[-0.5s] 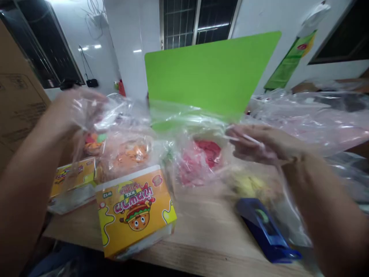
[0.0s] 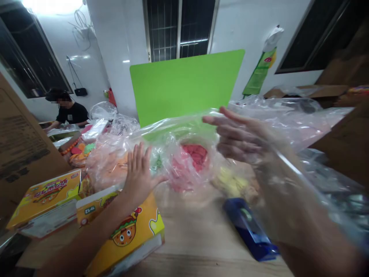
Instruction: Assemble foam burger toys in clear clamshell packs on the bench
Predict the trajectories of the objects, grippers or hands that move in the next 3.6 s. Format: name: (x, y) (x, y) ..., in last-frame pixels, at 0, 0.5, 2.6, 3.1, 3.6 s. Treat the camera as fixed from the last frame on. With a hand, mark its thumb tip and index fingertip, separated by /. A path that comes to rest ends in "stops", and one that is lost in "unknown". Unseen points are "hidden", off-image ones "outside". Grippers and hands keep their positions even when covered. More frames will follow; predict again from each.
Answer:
yellow burger toy display box: (122, 231) (128, 220) (137, 238) (137, 235) (136, 233)
clear plastic wrapping bag: (199, 169) (180, 232) (133, 194) (134, 195) (134, 197)
left hand: (168, 180)/(152, 151) (125, 226)/(128, 223) unknown
right hand: (217, 114)/(205, 124) (204, 186)/(200, 182) (147, 187)/(147, 189) unknown

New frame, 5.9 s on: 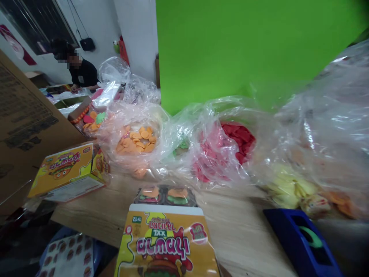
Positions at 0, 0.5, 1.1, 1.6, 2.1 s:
clear plastic wrapping bag: hidden hidden (174, 166) (201, 173) (251, 190)

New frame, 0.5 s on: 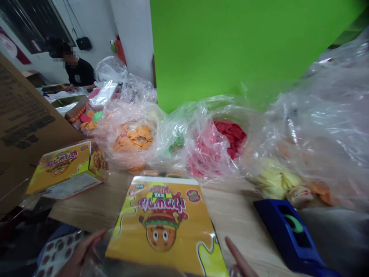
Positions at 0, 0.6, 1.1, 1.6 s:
clear plastic wrapping bag: hidden (167, 158) (192, 164) (229, 172)

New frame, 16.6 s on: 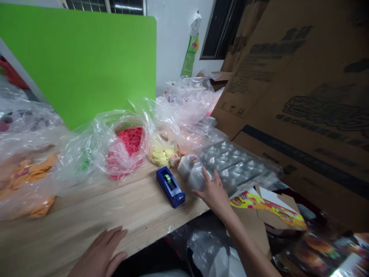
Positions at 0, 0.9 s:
clear plastic clamshell pack: (195, 174) (217, 173)
left hand: (123, 261)/(127, 238) (197, 182)/(195, 178)
right hand: (195, 187)/(205, 167) (213, 178)/(225, 161)

